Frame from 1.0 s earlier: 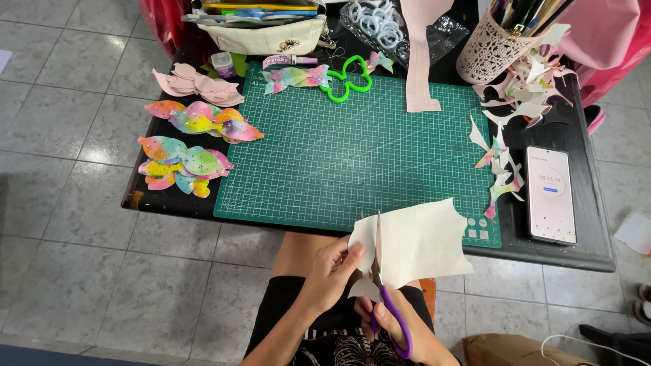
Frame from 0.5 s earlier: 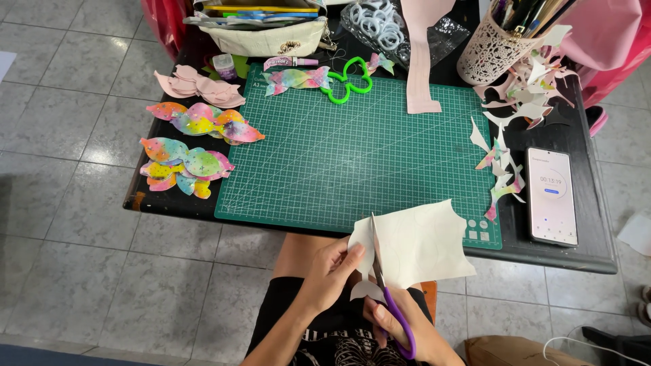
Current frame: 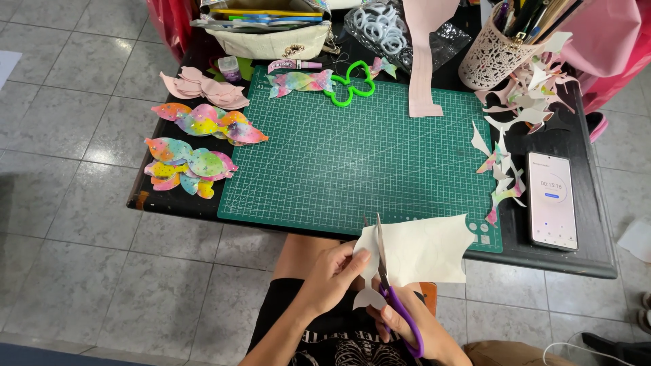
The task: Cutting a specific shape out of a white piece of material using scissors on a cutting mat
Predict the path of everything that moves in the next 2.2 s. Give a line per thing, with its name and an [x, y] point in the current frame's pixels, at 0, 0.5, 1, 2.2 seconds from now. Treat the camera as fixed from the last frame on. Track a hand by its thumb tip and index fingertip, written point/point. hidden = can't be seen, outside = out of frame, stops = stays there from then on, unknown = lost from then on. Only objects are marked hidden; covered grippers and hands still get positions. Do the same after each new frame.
purple-handled scissors: [389, 292] [389, 291] [390, 288] [394, 276]
white sheet of material: [414, 252] [414, 253] [410, 252] [399, 251]
right hand: [381, 309]/[376, 317] [377, 311]/[376, 321] [380, 306]/[382, 322] [394, 304]/[395, 303]

